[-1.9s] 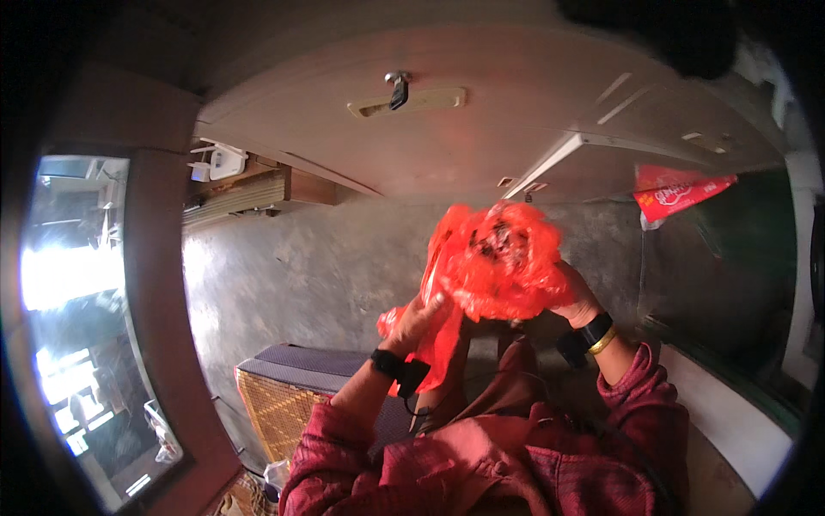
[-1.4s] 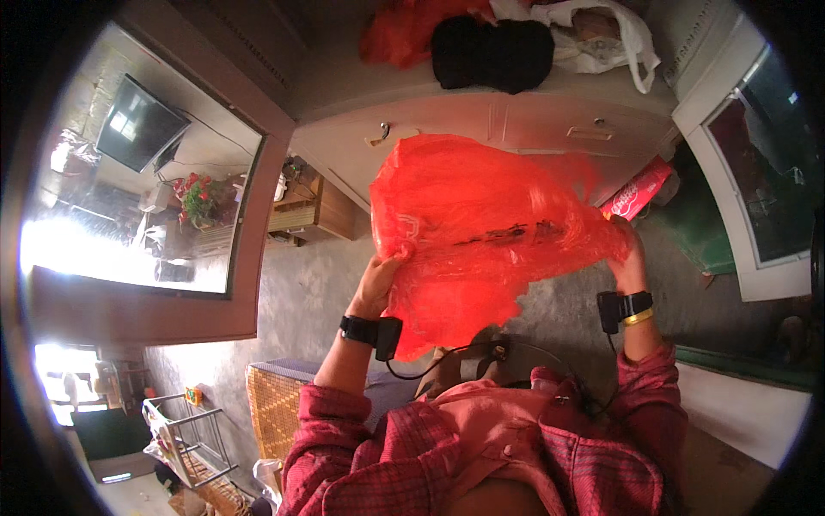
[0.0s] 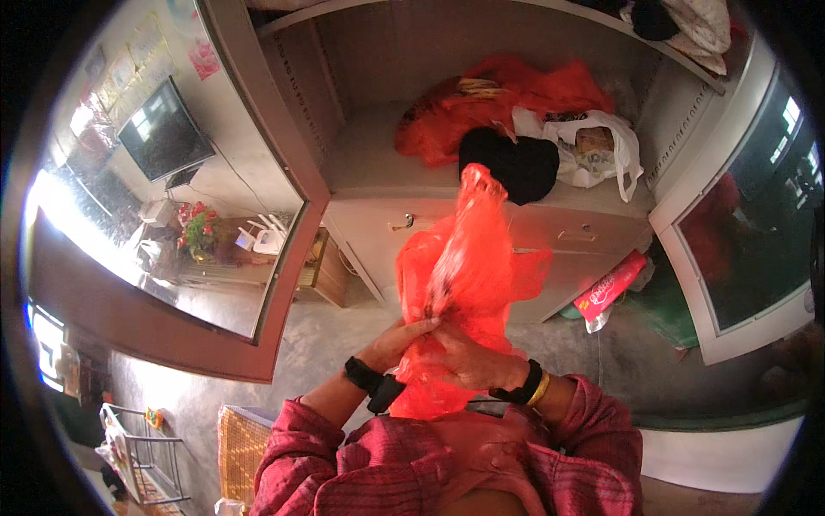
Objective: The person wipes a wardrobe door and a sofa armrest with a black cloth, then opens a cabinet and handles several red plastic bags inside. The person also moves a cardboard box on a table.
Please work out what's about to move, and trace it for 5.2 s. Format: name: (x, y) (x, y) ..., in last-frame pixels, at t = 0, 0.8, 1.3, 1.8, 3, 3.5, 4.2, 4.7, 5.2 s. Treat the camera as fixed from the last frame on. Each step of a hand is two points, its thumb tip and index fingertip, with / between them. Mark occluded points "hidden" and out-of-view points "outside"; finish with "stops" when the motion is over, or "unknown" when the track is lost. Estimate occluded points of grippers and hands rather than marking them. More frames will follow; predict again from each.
bunch of crumpled red plastic bags: (462, 290) (409, 281) (429, 219) (416, 252) (416, 254) (419, 246) (417, 238) (414, 242) (412, 243)
red plastic bag with black print: (438, 120) (438, 120) (438, 120) (430, 140) (416, 145) (409, 138) (416, 135) (408, 140) (409, 140)
yellow wrapped snack packets: (480, 88) (480, 88) (520, 107) (499, 63) (460, 83) (430, 156) (420, 166) (418, 148) (418, 148)
small green-labelled snack packet: hidden hidden (443, 119) (443, 119) (443, 119) (443, 119) (443, 119) (443, 119) (440, 86)
left hand: (429, 316)/(443, 308) (403, 275)/(402, 266) (437, 182)/(440, 179) (401, 223)/(399, 219) (394, 211)/(387, 209) (397, 214)/(398, 197) (397, 215)/(395, 205) (395, 222)/(395, 213) (392, 227)/(390, 214)
right hand: (433, 375)/(412, 357) (495, 108)/(495, 72) (543, 123)/(535, 108) (519, 69)/(511, 69) (476, 77)/(469, 79) (446, 159)/(432, 149) (434, 166)/(417, 153) (433, 106)/(422, 101) (443, 96)/(440, 87)

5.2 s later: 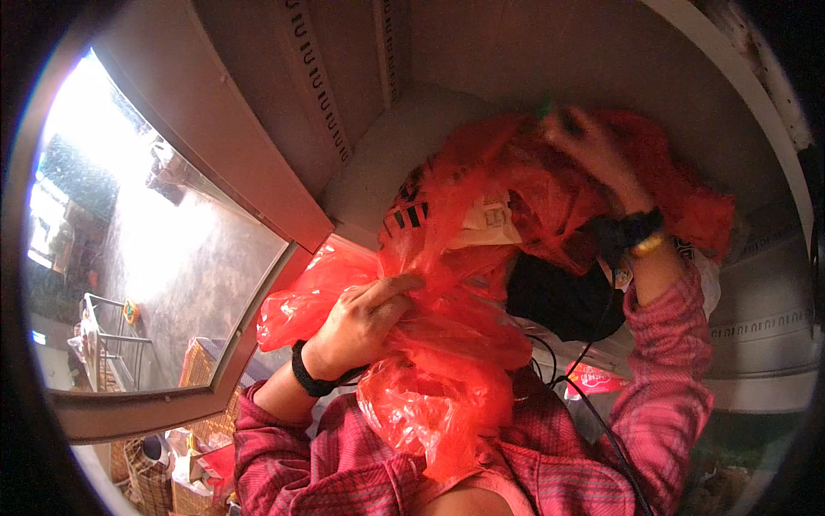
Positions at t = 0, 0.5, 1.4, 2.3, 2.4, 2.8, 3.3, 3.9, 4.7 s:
bunch of crumpled red plastic bags: (419, 361) (425, 368) (412, 359) (385, 451) (382, 434) (405, 428) (453, 450) (445, 429) (433, 405)
red plastic bag with black print: (470, 200) (477, 190) (492, 191) (496, 203) stops
red plastic bag with white print: (673, 183) (673, 183) (688, 220) (525, 401) (568, 400) (538, 379) (539, 378) (502, 393) (486, 358)
left hand: (402, 324)/(405, 307) (402, 323)/(407, 308) (395, 295)/(400, 287) (408, 403)/(435, 390) (403, 375)/(423, 359) (430, 384)/(445, 360) (446, 435)/(476, 412) (437, 410)/(481, 387) (419, 378)/(439, 345)
right hand: (547, 140)/(546, 117) (468, 196)/(465, 190) (742, 255)/(752, 219) (556, 424)/(552, 387) (624, 431)/(617, 398) (608, 433)/(624, 413) (567, 397)/(580, 370) (555, 398)/(550, 372) (580, 330)/(599, 296)

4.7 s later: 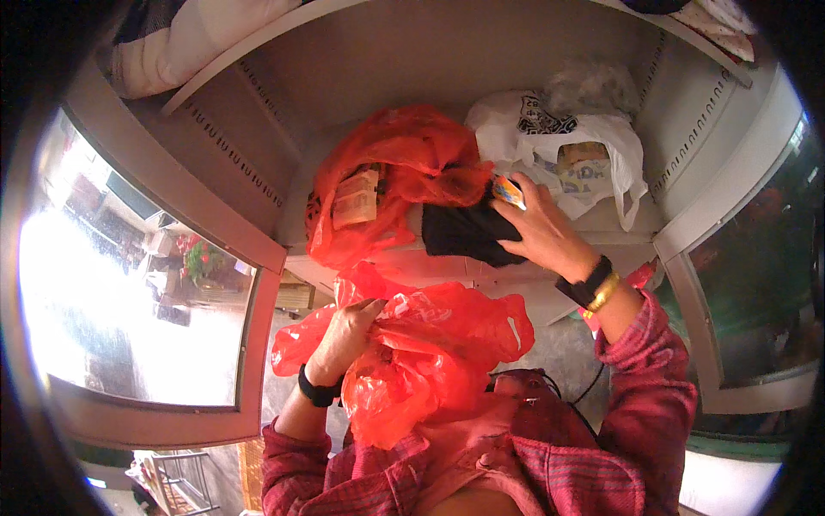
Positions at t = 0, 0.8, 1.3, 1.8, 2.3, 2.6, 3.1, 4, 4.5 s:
bunch of crumpled red plastic bags: (406, 361) (430, 377) (421, 384) (414, 390) (410, 390) (367, 365) (397, 315) (406, 339) (411, 343)
red plastic bag with black print: (384, 178) (384, 178) (384, 178) (384, 178) (384, 178) (384, 178) (407, 165) (399, 182) (397, 185)
red plastic bag with white print: (451, 312) (492, 346) (487, 355) (483, 361) (488, 358) (431, 318) (438, 308) (447, 295) (444, 299)
black knit cloth: (470, 232) (495, 276) (476, 297) (474, 302) (490, 292) (557, 211) (301, 154) (299, 183) (299, 183)
red mesh net with yellow tag: (500, 188) (488, 248) (467, 268) (455, 254) (407, 305) hidden hidden hidden hidden
white plastic bag of snacks: (565, 155) (565, 155) (565, 155) (565, 155) (565, 155) (565, 155) (565, 155) (554, 139) (539, 160)
left hand: (384, 341)/(385, 304) (434, 336)/(444, 320) (415, 353)/(424, 320) (406, 351)/(417, 328) (384, 364)/(385, 327) (348, 318)/(330, 283) (369, 287)/(368, 270) (358, 322)/(367, 290) (355, 323)/(358, 297)
right hand: (508, 242)/(500, 203) (520, 312)/(509, 255) (501, 325)/(500, 239) (506, 268)/(496, 201) (518, 304)/(507, 242) (609, 190)/(594, 182) (338, 151)/(340, 133) (578, 81)/(587, 59) (606, 68)/(616, 51)

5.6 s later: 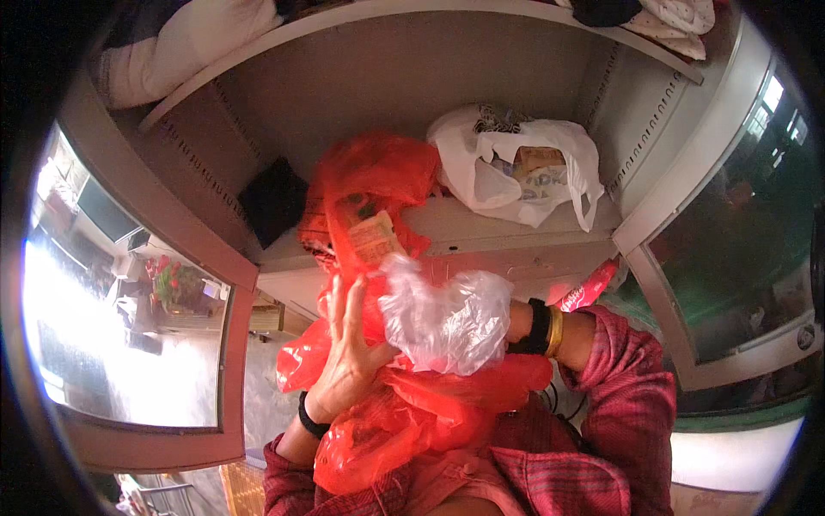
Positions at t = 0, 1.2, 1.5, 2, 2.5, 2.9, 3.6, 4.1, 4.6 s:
bunch of crumpled red plastic bags: (406, 406) (404, 339) (399, 340) (397, 346) (396, 344) (390, 340) (390, 350) (380, 352) (384, 359)
red plastic bag with black print: (365, 200) (368, 194) (368, 194) (368, 194) (374, 200) (373, 188) (386, 175) (510, 124) (497, 132)
white plastic bag of snacks: (518, 168) (500, 160) (511, 147) (515, 146) (523, 131) stops
clear crumpled plastic bag: (446, 317) (413, 283) (403, 281) (404, 282) (405, 285) (402, 283) (398, 288) (382, 296) (399, 299)
left hand: (388, 352)/(390, 322) (369, 321)/(367, 261) (358, 319)/(355, 261) (366, 320)/(354, 261) (382, 329)/(375, 285) (369, 317)/(351, 264) (364, 334)/(350, 281) (342, 340)/(334, 294) (349, 332)/(357, 286)
right hand: (444, 302)/(420, 292) (528, 134)/(528, 130) (536, 115)/(532, 108) (532, 114)/(529, 104) (421, 151)/(409, 143) (398, 228)/(363, 183) (409, 135)/(404, 131) (536, 121)/(536, 117) (539, 97)/(533, 92)

